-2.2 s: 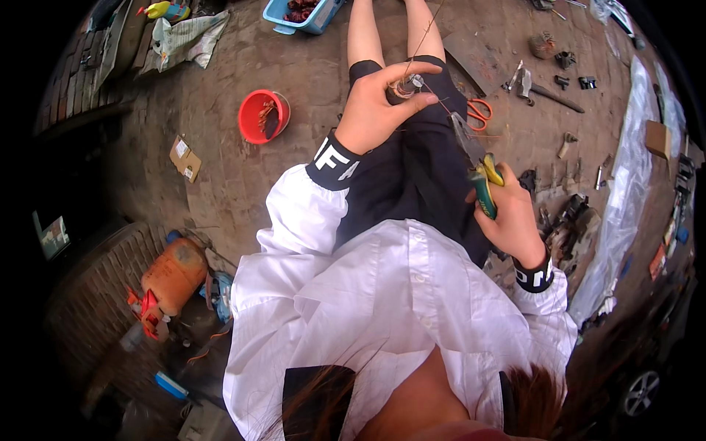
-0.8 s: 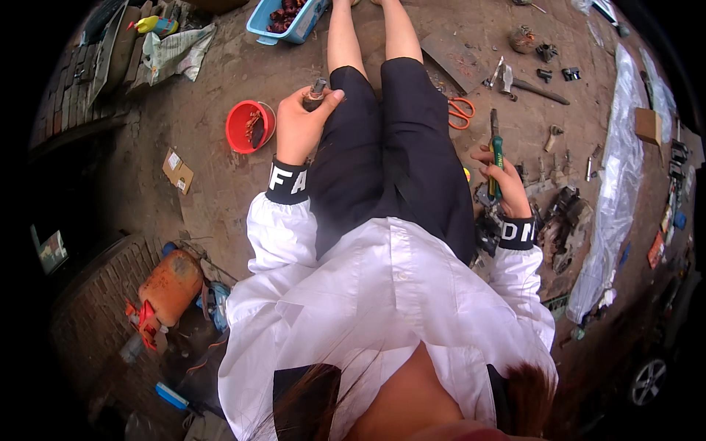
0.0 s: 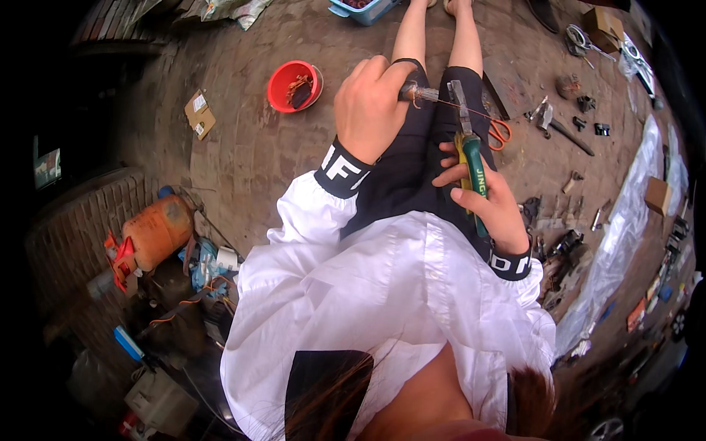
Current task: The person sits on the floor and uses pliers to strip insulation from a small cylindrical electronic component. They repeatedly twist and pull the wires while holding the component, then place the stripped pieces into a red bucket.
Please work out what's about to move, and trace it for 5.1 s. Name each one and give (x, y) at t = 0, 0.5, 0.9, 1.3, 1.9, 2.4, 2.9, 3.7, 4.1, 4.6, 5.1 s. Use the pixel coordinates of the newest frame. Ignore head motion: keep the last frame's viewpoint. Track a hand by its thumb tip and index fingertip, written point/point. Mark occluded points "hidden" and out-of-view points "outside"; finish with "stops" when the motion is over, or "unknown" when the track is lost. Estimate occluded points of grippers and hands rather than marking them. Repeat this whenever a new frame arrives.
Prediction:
green and yellow handled pliers: (468, 143) (460, 161) (456, 153) (452, 163) (379, 146) (368, 154) (368, 161) (365, 153) (376, 171) (379, 179) (381, 165)
small cylindrical motor rotor with copper wire: (411, 93) (421, 86) (416, 87) (412, 93) (286, 87) (304, 100) (321, 108) (333, 103) (312, 120) (290, 122) (304, 108)
left hand: (400, 89)/(412, 69) (425, 104)/(419, 83) (412, 100)/(412, 77) (409, 96)/(411, 79) (282, 95)/(281, 77) (297, 104)/(298, 87) (306, 106)/(312, 92) (320, 101)/(321, 89) (302, 107)/(308, 92) (287, 104)/(290, 93) (291, 107)/(294, 98)
right hand: (455, 194)/(444, 183) (452, 225)/(437, 211) (466, 225)/(440, 217) (457, 232)/(437, 230) (405, 213)/(377, 200) (389, 213)/(365, 202) (390, 215)/(369, 211) (389, 209)/(373, 215) (406, 226)/(394, 239) (417, 224)/(409, 240) (416, 203)/(405, 218)

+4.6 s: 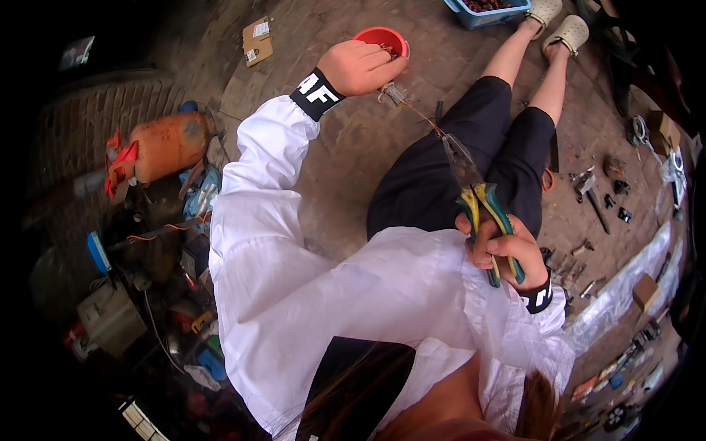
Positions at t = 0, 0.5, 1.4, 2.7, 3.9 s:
green and yellow handled pliers: (475, 191) (481, 179) (496, 82) (459, 117) (502, 162)
small cylindrical motor rotor with copper wire: (390, 90) (399, 81) (420, 108) (399, 95) (482, 106)
left hand: (393, 71)/(406, 62) (386, 74)/(395, 67) (431, 124)/(425, 114) (407, 108)/(398, 86) (482, 118)/(480, 97)
right hand: (496, 247)/(479, 257) (500, 228)/(483, 236) (445, 103)/(453, 95) (437, 158)/(442, 152) (482, 204)/(488, 202)

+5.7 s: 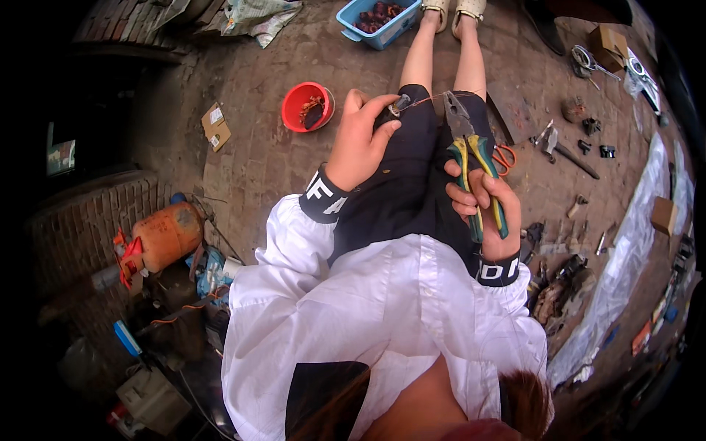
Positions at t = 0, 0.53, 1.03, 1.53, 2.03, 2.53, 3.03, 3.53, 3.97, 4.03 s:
green and yellow handled pliers: (468, 143) (453, 150) (423, 165) (425, 169) (436, 165) (436, 156) (446, 145) (421, 159) (412, 169) (413, 170)
small cylindrical motor rotor with copper wire: (397, 106) (375, 106) (389, 109) (387, 113) (397, 113) (351, 106) (356, 102) (374, 111) (373, 119) (374, 119)
left hand: (394, 126)/(395, 99) (380, 113)/(378, 90) (382, 116)/(389, 99) (389, 126)/(384, 89) (388, 129)/(394, 102) (350, 120)/(351, 95) (360, 112)/(355, 89) (376, 122)/(372, 101) (379, 129)/(374, 108) (376, 125)/(380, 114)
right hand: (491, 178)/(488, 205) (441, 198)/(437, 208) (413, 214)/(417, 207) (416, 216)/(420, 219) (449, 209)/(447, 230) (467, 194)/(468, 220) (429, 200)/(421, 202) (418, 209)/(408, 205) stops

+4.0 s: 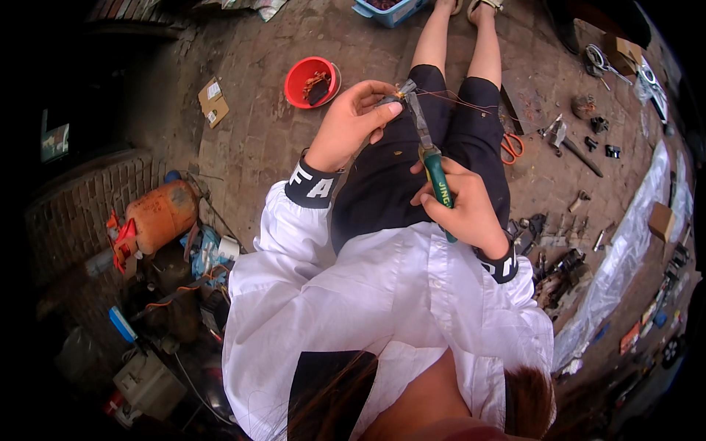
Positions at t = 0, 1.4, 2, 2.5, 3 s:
green and yellow handled pliers: (430, 155) (434, 185) (439, 167) (447, 180) (440, 172)
small cylindrical motor rotor with copper wire: (392, 98) (375, 101) (385, 115) (366, 99) (382, 97)
left hand: (395, 106)/(397, 94) (360, 106)/(368, 88) (366, 115)/(380, 99) (370, 112)/(367, 91) (380, 108)/(382, 84)
right hand: (431, 199)/(422, 197) (446, 242)/(433, 243) (437, 222)/(429, 222) (445, 229)/(438, 231) (440, 223)/(432, 217)

